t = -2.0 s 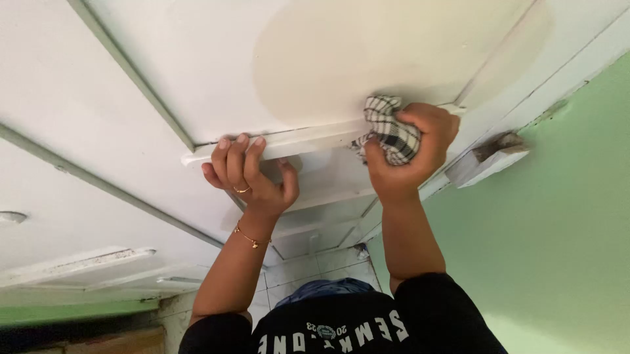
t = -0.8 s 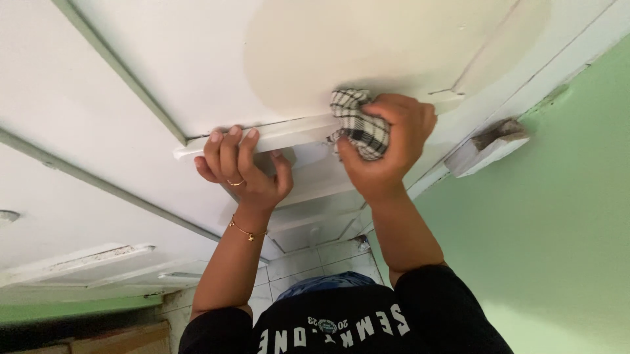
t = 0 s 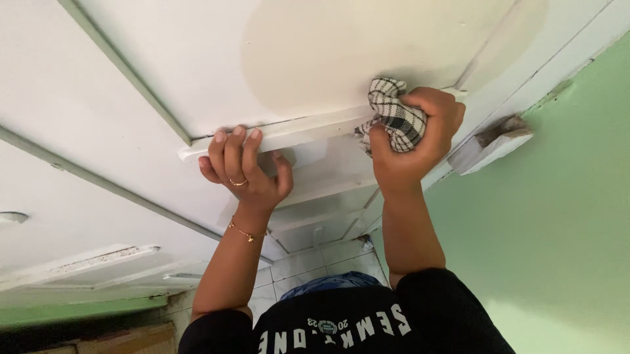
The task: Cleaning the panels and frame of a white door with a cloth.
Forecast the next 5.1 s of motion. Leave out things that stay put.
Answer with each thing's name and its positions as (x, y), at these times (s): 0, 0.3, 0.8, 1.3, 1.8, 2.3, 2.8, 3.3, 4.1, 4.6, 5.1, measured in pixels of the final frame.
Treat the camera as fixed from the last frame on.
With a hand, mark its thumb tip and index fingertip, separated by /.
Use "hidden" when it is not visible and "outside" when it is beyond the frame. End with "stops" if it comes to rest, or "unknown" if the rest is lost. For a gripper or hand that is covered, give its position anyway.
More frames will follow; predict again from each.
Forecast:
black and white checkered cloth: (396, 117) (372, 124) (382, 123) (432, 121) (423, 120) (401, 127) (433, 125) (409, 128) (362, 139) (438, 125) (366, 136)
left hand: (272, 152)/(256, 132) (270, 151)/(253, 131) (272, 152)/(256, 132) (273, 151)/(258, 136) (267, 150)/(253, 134) (265, 148)/(252, 132) (259, 152)/(248, 136) (258, 151)/(247, 133) (254, 155)/(252, 135) stops
right hand: (381, 124)/(404, 102) (357, 132)/(381, 108) (369, 134)/(394, 109) (416, 129)/(445, 105) (410, 126)/(436, 102) (388, 138)/(416, 112) (420, 133)/(451, 110) (394, 134)/(423, 113) (351, 151)/(375, 128) (423, 131)/(454, 117) (355, 142)/(378, 134)

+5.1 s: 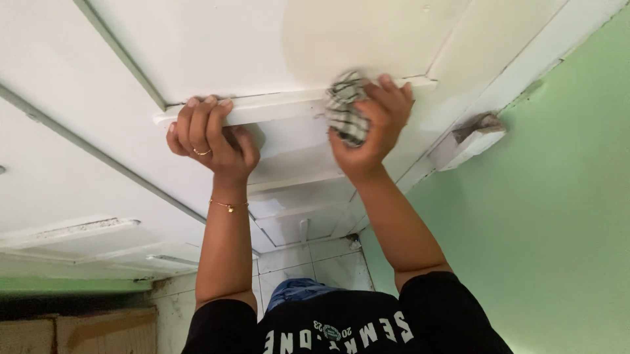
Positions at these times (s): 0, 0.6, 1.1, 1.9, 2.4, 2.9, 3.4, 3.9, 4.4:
black and white checkered cloth: (348, 109) (345, 105) (342, 106) (332, 113) (271, 131) (306, 112) (211, 118) (229, 125) (237, 130)
left hand: (231, 129)/(225, 104) (230, 133)/(223, 105) (256, 131)/(234, 109) (347, 134)/(325, 123) (244, 136)/(230, 139) (287, 114)/(280, 93) (220, 126)/(200, 112) (243, 137)/(227, 103) (250, 139)/(230, 112)
right hand: (337, 117)/(358, 105) (346, 110)/(358, 94) (335, 113)/(355, 98) (336, 133)/(348, 86) (316, 154)/(345, 91) (340, 136)/(356, 89) (342, 118)/(348, 94) (342, 124)/(342, 100) (353, 121)/(346, 103)

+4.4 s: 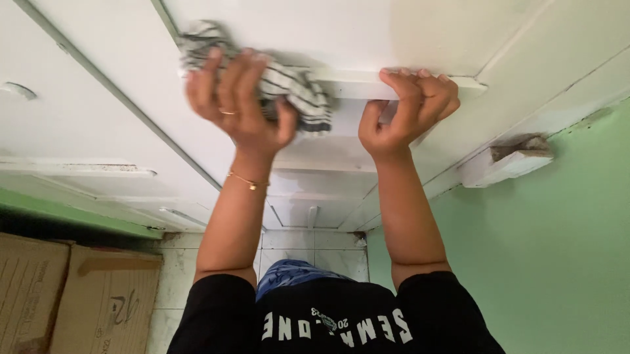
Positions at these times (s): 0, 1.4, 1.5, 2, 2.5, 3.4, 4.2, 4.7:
black and white checkered cloth: (264, 81) (232, 73) (236, 73) (304, 77) (239, 75) (337, 75) (245, 67) (295, 75)
left hand: (276, 93)/(261, 60) (250, 88)/(234, 67) (258, 86)/(239, 63) (324, 97)/(309, 67) (259, 91)/(239, 66) (353, 90)/(338, 65) (262, 81)/(242, 54) (311, 89)/(299, 55)
right hand: (386, 97)/(385, 73) (390, 98)/(383, 68) (387, 97)/(381, 68) (392, 99)/(382, 68) (395, 100)/(386, 70) (381, 96)/(391, 68) (382, 90)/(377, 61) (380, 92)/(374, 63)

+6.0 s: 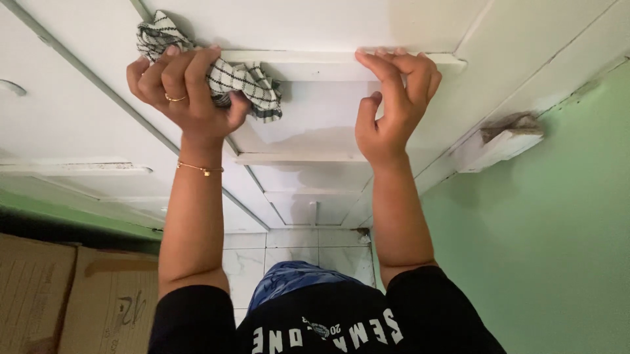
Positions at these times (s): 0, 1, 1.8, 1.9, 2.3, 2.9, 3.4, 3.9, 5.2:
black and white checkered cloth: (215, 71) (204, 74) (120, 80) (126, 89) (174, 125) (188, 145) (140, 124) (152, 139) (193, 142)
left hand: (237, 86)/(216, 56) (227, 86)/(206, 61) (141, 101)/(105, 63) (147, 107)/(113, 72) (189, 133)/(164, 115) (203, 152)/(180, 137) (159, 134)/(128, 105) (176, 149)/(143, 122) (226, 149)/(147, 134)
right hand: (373, 96)/(358, 57) (362, 96)/(348, 56) (367, 102)/(358, 71) (367, 102)/(358, 72) (368, 101)/(361, 81) (364, 101)/(365, 77) (363, 104)/(363, 80) (366, 110)/(364, 80) (361, 94)/(358, 59)

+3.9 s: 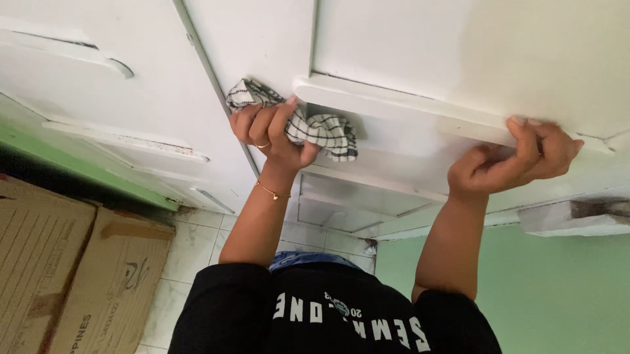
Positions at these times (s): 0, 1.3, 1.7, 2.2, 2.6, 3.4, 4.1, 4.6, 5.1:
black and white checkered cloth: (297, 122) (315, 129) (328, 124) (348, 131) (374, 135) (374, 139) (388, 142) (398, 143) (358, 124)
left hand: (317, 137)/(294, 104) (336, 143)/(283, 113) (328, 140)/(300, 118) (339, 144)/(337, 124) (361, 145)/(365, 123) (361, 146)/(371, 127) (373, 150)/(393, 138) (385, 153)/(406, 139) (371, 136)/(353, 122)
right hand: (491, 147)/(510, 123) (498, 133)/(523, 106) (494, 136)/(518, 104) (493, 134)/(515, 105) (495, 134)/(518, 107) (500, 139)/(523, 111) (505, 141)/(529, 113) (505, 141)/(529, 112) (510, 145)/(534, 116)

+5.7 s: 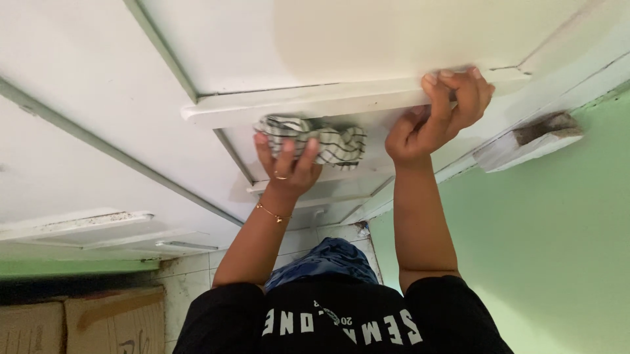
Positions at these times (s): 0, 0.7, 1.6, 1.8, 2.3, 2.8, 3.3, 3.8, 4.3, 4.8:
black and white checkered cloth: (313, 141) (355, 130) (378, 137) (379, 137) (375, 134) (365, 127) (369, 127) (389, 130) (391, 132) (407, 122)
left hand: (317, 149)/(315, 139) (354, 133)/(366, 129) (385, 156)/(393, 120) (353, 147)/(385, 111) (343, 147)/(366, 112) (351, 123)/(337, 86) (352, 116)/(342, 82) (338, 106)/(335, 72) (335, 102)/(336, 70) (329, 102)/(331, 71)
right hand: (421, 110)/(428, 79) (421, 103)/(428, 80) (357, 167)/(388, 98) (375, 123)/(389, 99) (373, 112)/(385, 112) (364, 119)/(396, 105) (354, 126)/(391, 98) (386, 123)/(403, 123) (384, 121)/(403, 116) (410, 95)/(422, 127)

